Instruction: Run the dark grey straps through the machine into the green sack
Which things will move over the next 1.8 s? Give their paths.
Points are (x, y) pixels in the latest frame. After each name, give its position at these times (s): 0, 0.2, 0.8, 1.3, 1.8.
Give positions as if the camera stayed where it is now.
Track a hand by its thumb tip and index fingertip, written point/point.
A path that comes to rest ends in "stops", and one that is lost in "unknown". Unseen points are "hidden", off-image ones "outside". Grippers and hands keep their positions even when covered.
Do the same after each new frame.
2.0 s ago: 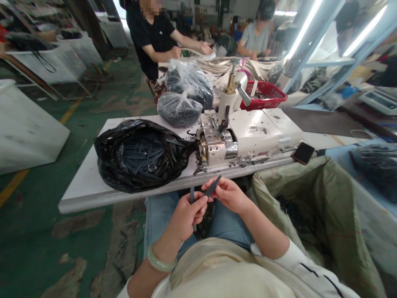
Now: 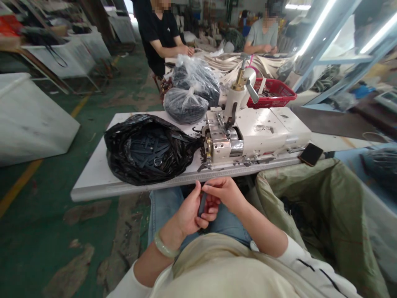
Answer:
dark grey strap: (202, 203) (205, 191) (212, 190) (213, 188) (222, 161)
left hand: (202, 181)/(216, 204) (198, 191)/(209, 199) (203, 192)/(203, 197) (201, 189)/(201, 195) (196, 184)/(193, 191)
right hand: (203, 188)/(204, 193) (214, 174)/(213, 177) (224, 189)/(222, 181) (224, 190)/(222, 181) (222, 163)/(222, 173)

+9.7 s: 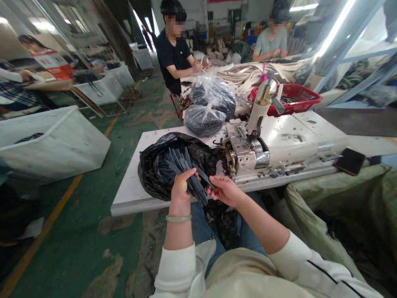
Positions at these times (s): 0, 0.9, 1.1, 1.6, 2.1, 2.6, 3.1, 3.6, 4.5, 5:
bunch of dark grey straps: (187, 175) (196, 177) (203, 177) (202, 178) (206, 179) (205, 179) (205, 180) (206, 180) (197, 188) (197, 185)
dark grey strap: (205, 178) (255, 158) (257, 154) (262, 151) (273, 168) (264, 164) (257, 153) (336, 171) hidden hidden
dark grey strap: hidden hidden hidden hidden hidden hidden hidden hidden (222, 168) (234, 176)
left hand: (196, 169)/(196, 173) (205, 169)/(202, 169) (209, 170)/(207, 169) (210, 171)/(207, 170) (213, 172)/(210, 172) (213, 173)/(210, 171) (211, 174)/(208, 171) (214, 174)/(211, 173) (209, 182)/(203, 176) (209, 179)/(202, 173)
right hand: (210, 178)/(209, 186) (256, 159)/(254, 166) (261, 155)/(259, 163) (265, 150)/(263, 159) (272, 175)/(267, 168) (267, 169)/(262, 168) (261, 151)/(259, 157) (336, 177)/(328, 181) (228, 157)/(225, 158) (231, 169)/(234, 171)

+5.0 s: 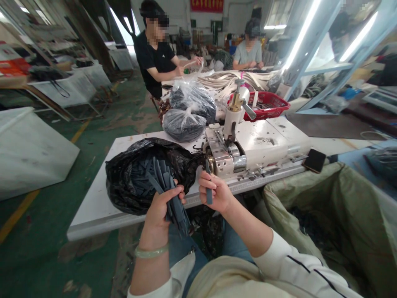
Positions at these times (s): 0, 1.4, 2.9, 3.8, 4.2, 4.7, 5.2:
bunch of dark grey straps: (170, 196) (178, 190) (169, 174) (171, 178) (172, 180) (179, 178) (159, 180)
dark grey strap: hidden hidden (199, 173) (251, 164) (287, 178) hidden hidden
dark grey strap: hidden hidden hidden hidden hidden (189, 190) (184, 180)
left hand: (183, 189)/(178, 182) (188, 185)/(184, 179) (180, 171)/(176, 168) unknown
right hand: (205, 177)/(209, 179) (329, 190)/(359, 188) (199, 169)/(200, 177) (256, 170)/(254, 164) (290, 186)/(290, 178) (192, 197)/(194, 196) (193, 184)/(191, 190)

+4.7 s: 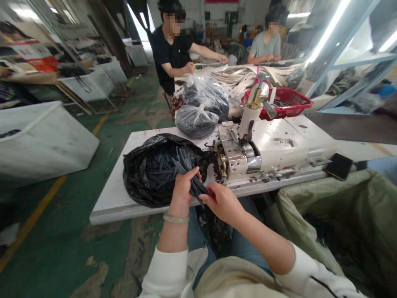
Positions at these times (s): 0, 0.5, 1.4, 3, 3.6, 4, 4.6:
bunch of dark grey straps: (191, 175) (173, 176) (178, 178) (179, 183) (194, 181) (185, 182) (174, 176)
dark grey strap: (201, 188) (196, 177) (203, 172) hidden hidden hidden hidden
dark grey strap: hidden hidden hidden hidden (191, 159) (196, 163) (194, 178)
left hand: (199, 168)/(196, 172) (181, 169)/(178, 171) (193, 173)/(187, 174) (190, 173)/(186, 173) (206, 173)/(201, 173) (196, 174)/(192, 175) (186, 169)/(182, 171)
right hand: (205, 195)/(206, 194) (206, 182)/(203, 188) (214, 170)/(210, 168) unknown

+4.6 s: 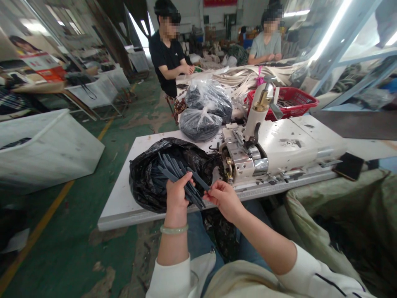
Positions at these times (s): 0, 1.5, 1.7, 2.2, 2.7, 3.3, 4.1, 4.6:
bunch of dark grey straps: (181, 180) (185, 181) (185, 181) (194, 181) (191, 186) (192, 186) (187, 184) (197, 183)
dark grey strap: (201, 182) (254, 158) (260, 158) hidden hidden hidden hidden hidden
dark grey strap: hidden hidden hidden hidden (198, 173) (225, 163) (260, 157) hidden
left hand: (193, 173)/(189, 175) (198, 176)/(193, 176) (197, 175)/(191, 176) (205, 174)/(199, 177) (203, 179)/(198, 177) (204, 180)/(195, 175) (200, 179)/(192, 175) (207, 176)/(200, 174)
right hand: (208, 190)/(214, 191) (254, 156)/(255, 164) (263, 155)/(263, 163) (330, 190)/(337, 183) (199, 167)/(197, 170) (225, 165)/(223, 172) (264, 153)/(264, 163) unknown

